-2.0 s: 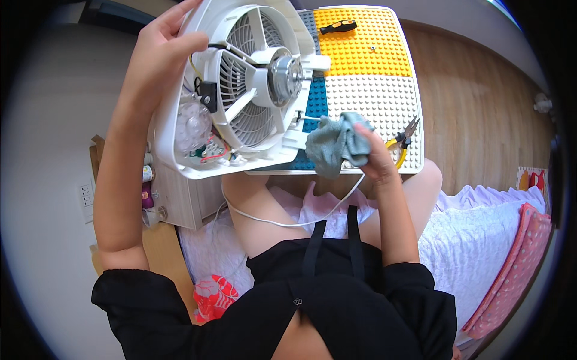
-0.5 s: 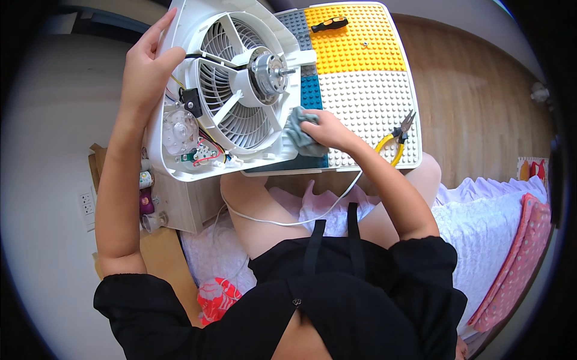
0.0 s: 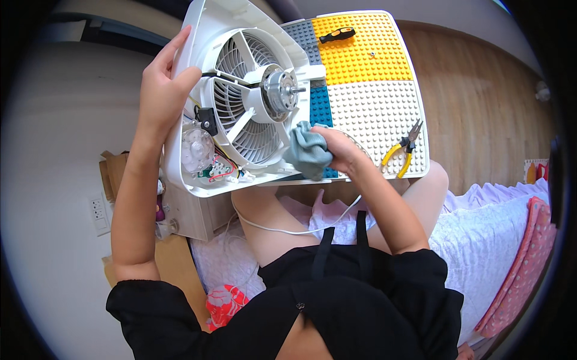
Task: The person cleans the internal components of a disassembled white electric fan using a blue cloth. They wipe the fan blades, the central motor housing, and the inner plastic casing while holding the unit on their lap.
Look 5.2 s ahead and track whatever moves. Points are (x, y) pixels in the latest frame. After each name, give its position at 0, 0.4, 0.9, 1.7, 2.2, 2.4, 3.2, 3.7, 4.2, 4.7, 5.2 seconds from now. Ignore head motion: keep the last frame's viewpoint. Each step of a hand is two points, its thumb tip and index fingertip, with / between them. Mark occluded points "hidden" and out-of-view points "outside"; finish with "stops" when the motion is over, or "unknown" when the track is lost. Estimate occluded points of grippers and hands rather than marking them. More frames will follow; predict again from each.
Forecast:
white electric fan housing: (240, 99) (243, 97) (243, 99) (244, 93) (250, 89) (245, 90) (249, 94) (246, 93) (247, 91) stops
blue cloth: (308, 149) (268, 144) (312, 117) (280, 110) (267, 132) (254, 140) (323, 163) (239, 152) (269, 153) (259, 161) (233, 138)
left hand: (193, 70)/(191, 32) (205, 67)/(200, 28) (209, 65)/(204, 24) (215, 63)/(209, 20) (212, 63)/(208, 20) (203, 66)/(200, 27) (195, 71)/(192, 30) (185, 76)/(183, 36) (182, 81)/(183, 38) (190, 78)/(190, 32) (185, 77)/(180, 40)
right hand: (306, 128)/(296, 134) (271, 120)/(255, 121) (308, 116)/(301, 105) (278, 131)/(275, 118) (273, 142)/(270, 125) (255, 146)/(246, 133) (316, 161)/(310, 158) (240, 170)/(239, 162) (280, 170)/(276, 164) (255, 154)/(242, 152) (224, 128)/(211, 128)

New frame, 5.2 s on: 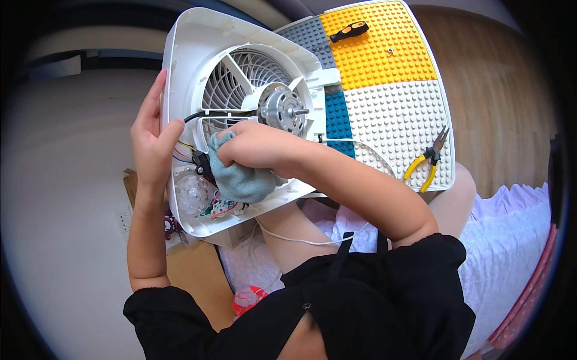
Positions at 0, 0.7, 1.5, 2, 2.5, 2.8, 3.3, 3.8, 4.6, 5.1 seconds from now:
white electric fan housing: (246, 117) (249, 114) (249, 119) (247, 120) (245, 120) (248, 124) (257, 127) (252, 127) (216, 128) (230, 130)
blue cloth: (239, 173) (224, 151) (221, 78) (233, 112) (308, 62) (396, 93) (420, 131) (395, 118) (227, 107) (241, 112)
left hand: (178, 119)/(168, 75) (161, 99)/(170, 72) (161, 107)/(171, 73) (161, 103)/(168, 73) (176, 111)/(165, 73) (168, 129)/(159, 83) (151, 133)/(153, 101) (169, 131)/(162, 84) (165, 92)/(177, 66) (159, 99)/(170, 73)
right hand: (228, 163)/(216, 164) (243, 160)/(232, 155) (230, 52)/(207, 49) (211, 99)/(211, 103) (327, 25)/(299, 26) (431, 75)/(402, 66) (455, 115)/(432, 101) (391, 111)/(379, 94) (242, 124)/(215, 120) (224, 143)/(216, 132)

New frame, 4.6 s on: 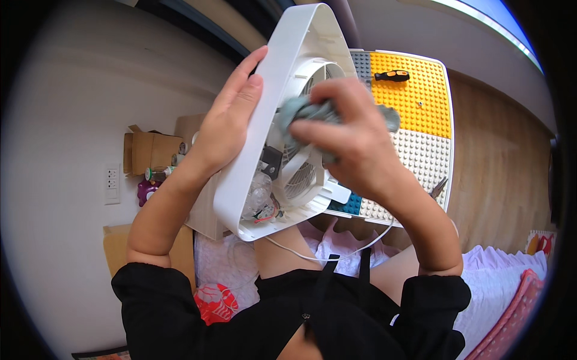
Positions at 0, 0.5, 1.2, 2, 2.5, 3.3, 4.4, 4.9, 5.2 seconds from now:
white electric fan housing: (288, 130) (296, 136) (302, 135) (301, 131) (297, 129) (301, 127) (285, 135) (283, 142) (283, 143)
blue cloth: (316, 117) (313, 124) (296, 144) (323, 140) (303, 167) (304, 166) (382, 197) (373, 210) (366, 206)
left hand: (255, 74)/(266, 53) (245, 78)/(255, 56) (243, 79)/(255, 56) (260, 109)/(249, 57) (238, 111)/(231, 68) (255, 111)/(243, 64) (232, 106)/(214, 71) (219, 133)/(206, 86) (225, 120)/(209, 84)
right hand: (321, 137)/(302, 124) (287, 147)/(282, 133) (310, 168)/(295, 139) (319, 143)/(314, 123) (309, 158)/(306, 152) (304, 146)/(293, 145) (378, 199)/(384, 187) (373, 211)/(373, 195) (371, 200)/(369, 190)

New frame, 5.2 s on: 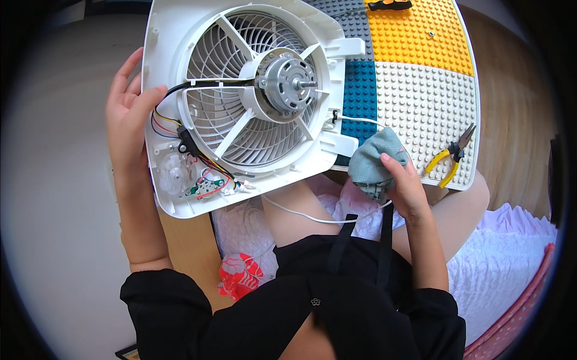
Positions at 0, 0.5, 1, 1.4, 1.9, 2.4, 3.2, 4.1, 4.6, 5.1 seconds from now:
white electric fan housing: (248, 94) (243, 101) (238, 93) (232, 87) (223, 89) (230, 89) (229, 75) (253, 85) stops
blue cloth: (377, 162) (370, 163) (314, 122) (306, 72) (297, 79) (348, 108) (305, 60) (317, 100) (315, 122) (313, 116)
left hand: (163, 87)/(148, 55) (172, 71)/(162, 39) (176, 64)/(166, 29) (173, 67)/(162, 30) (175, 72)/(162, 27) (172, 77)/(159, 33) (169, 82)/(155, 32) (166, 93)/(150, 45) (166, 88)/(157, 46) (163, 91)/(150, 46)
right hand: (382, 155)/(380, 142) (378, 149)/(369, 142) (308, 136)/(323, 122) (298, 102)/(298, 63) (307, 112)/(293, 76) (343, 128)/(339, 99) (322, 60)/(299, 55) (316, 100)/(313, 83) (310, 135)/(319, 111) (309, 134)/(307, 98)

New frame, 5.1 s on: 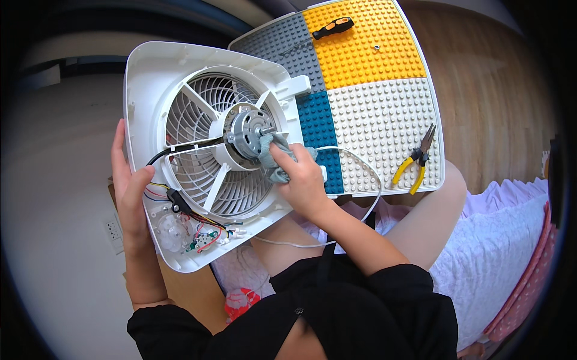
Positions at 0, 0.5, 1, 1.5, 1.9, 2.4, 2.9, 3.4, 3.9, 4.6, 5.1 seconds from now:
white electric fan housing: (219, 148) (218, 146) (216, 146) (217, 145) (211, 145) (204, 145) (197, 146) (196, 147) (200, 150) (203, 153) (211, 146)
blue cloth: (279, 157) (272, 128) (289, 153) (254, 144) (319, 135) (239, 116) (255, 102) (253, 107) (271, 167) (261, 187) (268, 185)
right hand: (279, 173)/(270, 143) (289, 137)/(263, 122) (287, 152)/(280, 142) (263, 168)/(261, 128) (315, 139)/(305, 114) (250, 130)/(241, 119) (254, 111)/(253, 102) (257, 120)/(252, 107) (263, 165)/(263, 145) (251, 184)/(253, 160) (264, 181)/(261, 162)

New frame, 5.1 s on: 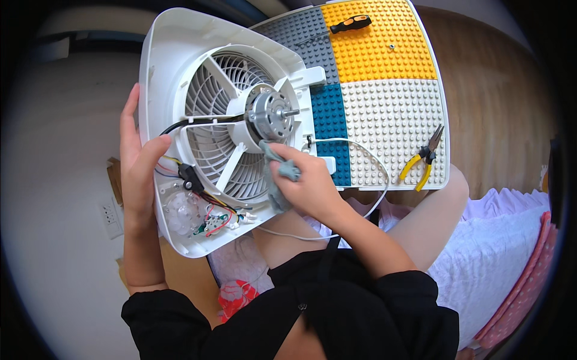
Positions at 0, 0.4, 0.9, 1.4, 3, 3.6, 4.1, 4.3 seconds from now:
white electric fan housing: (230, 126) (229, 134) (227, 136) (226, 135) (214, 145) (218, 124) (238, 130) (240, 129)
blue cloth: (280, 173) (301, 176) (287, 170) (257, 183) (295, 151) (331, 141) (369, 118) (373, 124)
left hand: (165, 139)/(146, 90) (156, 152)/(134, 113) (151, 156)/(134, 123) (150, 150)/(133, 120) (141, 196)/(123, 166) (140, 197)/(102, 148) (161, 163)/(134, 100) (157, 154)/(131, 94)
right hand: (277, 168)/(275, 150) (296, 178)/(292, 155) (282, 179)/(278, 157) (252, 190)/(247, 154) (294, 159)/(291, 133) (336, 125)/(329, 116) (366, 115)/(366, 106) (381, 117)/(385, 103)

